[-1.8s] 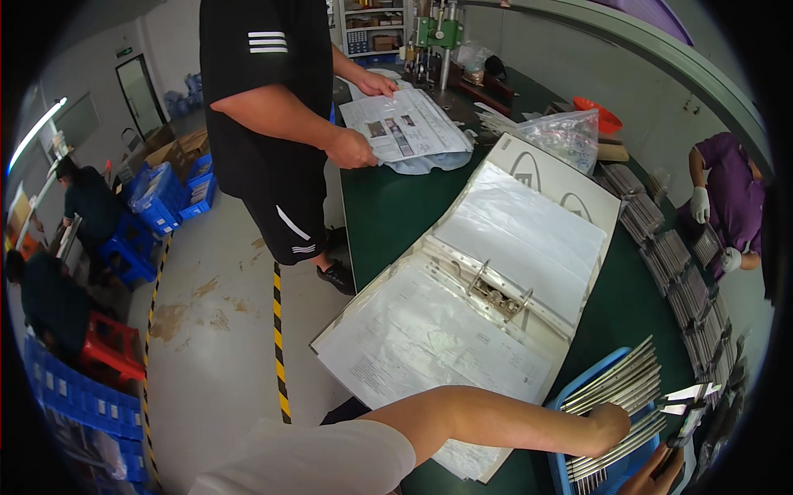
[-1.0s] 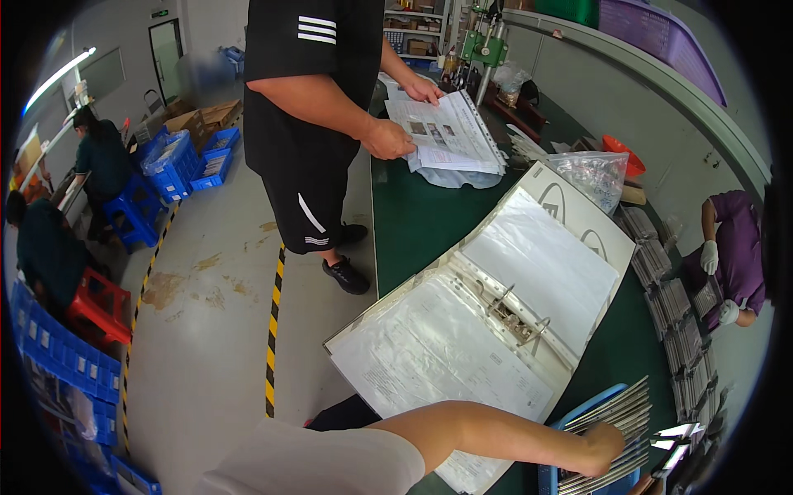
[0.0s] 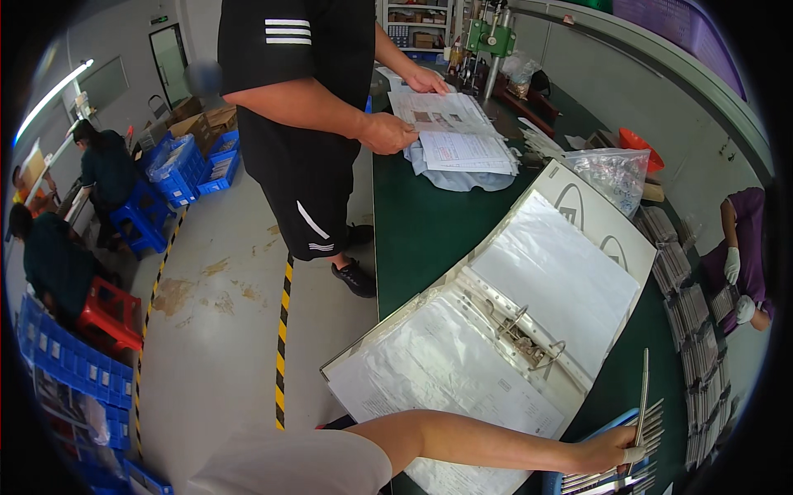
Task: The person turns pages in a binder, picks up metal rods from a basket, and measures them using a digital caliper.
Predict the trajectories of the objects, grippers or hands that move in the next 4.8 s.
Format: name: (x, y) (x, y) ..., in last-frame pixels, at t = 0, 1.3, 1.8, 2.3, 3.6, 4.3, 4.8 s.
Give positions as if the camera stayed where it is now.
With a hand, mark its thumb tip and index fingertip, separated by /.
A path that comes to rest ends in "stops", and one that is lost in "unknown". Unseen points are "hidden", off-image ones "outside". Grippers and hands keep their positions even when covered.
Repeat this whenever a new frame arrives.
digital caliper: hidden hidden hidden hidden (622, 483) outside outside
metal rod: (642, 411) (638, 424) (631, 429) (627, 434) (595, 377) (623, 352) (623, 360)
left hand: (644, 450)/(646, 449) (640, 461)/(642, 458) (629, 474)/(634, 466) (630, 477)/(624, 483) (604, 387)/(596, 383) (635, 364)/(631, 386) (642, 382)/(633, 403)

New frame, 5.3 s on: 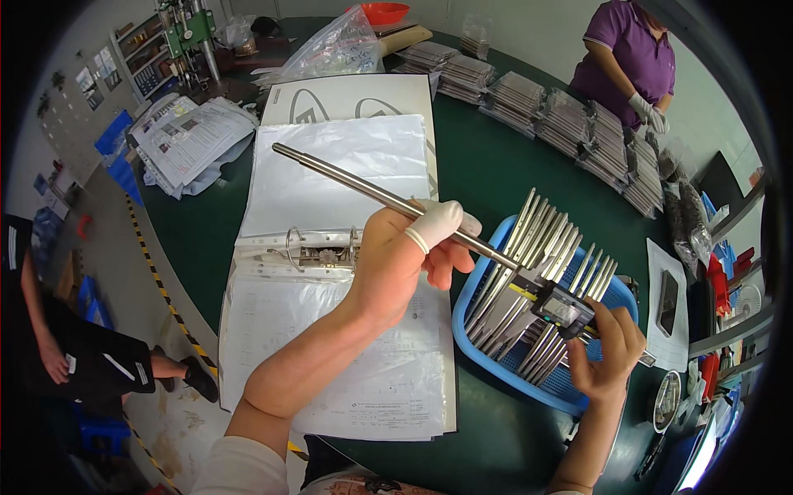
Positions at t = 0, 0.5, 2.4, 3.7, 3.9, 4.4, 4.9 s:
digital caliper: (571, 314) (570, 316) (654, 276) (622, 284) (626, 280) (637, 280) (595, 307)
metal rod: hidden hidden hidden hidden hidden (495, 204) (440, 189)
left hand: (452, 207)/(469, 237) (453, 221)/(480, 248) (549, 311)/(519, 313) (506, 292)/(492, 282) (507, 292)/(493, 283) (501, 200)/(508, 227) (459, 177)/(467, 212)
right hand: (574, 339)/(594, 302) (570, 337)/(593, 304) (635, 296)/(657, 292) (604, 288)/(626, 283) (610, 289)/(628, 284) (619, 299)/(642, 293) (586, 329)/(610, 305)

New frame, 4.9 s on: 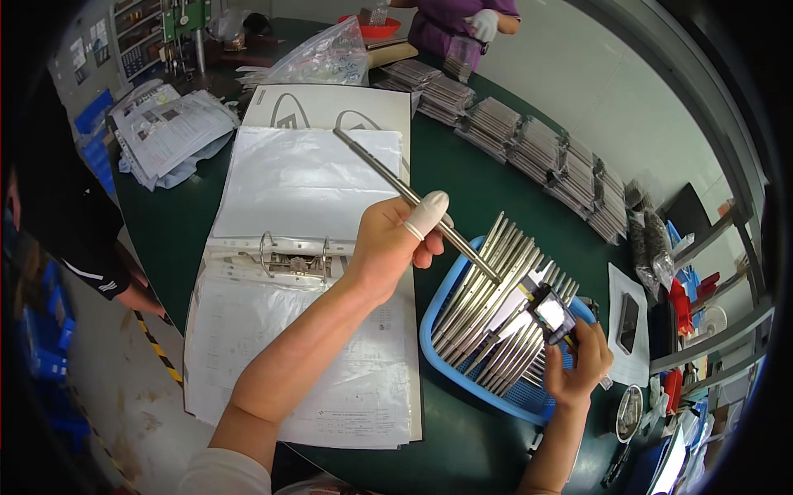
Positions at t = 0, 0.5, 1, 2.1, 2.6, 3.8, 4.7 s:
digital caliper: (559, 322) (546, 332) (544, 327) (542, 328) (541, 329) (604, 314) (623, 279)
metal rod: (418, 203) (396, 201) (393, 204) (384, 204) (391, 213) (448, 234) hidden
left hand: (437, 193)/(441, 228) (444, 204)/(431, 232) (442, 204)/(433, 238) (431, 200)/(429, 239) (435, 205)/(433, 246) (473, 265)/(454, 275) (508, 323)/(505, 323)
right hand: (549, 342)/(573, 320) (541, 350)/(563, 321) (538, 348)/(561, 319) (541, 351)/(561, 314) (535, 350)/(559, 317) (579, 330)/(608, 314) (608, 310)/(620, 302)

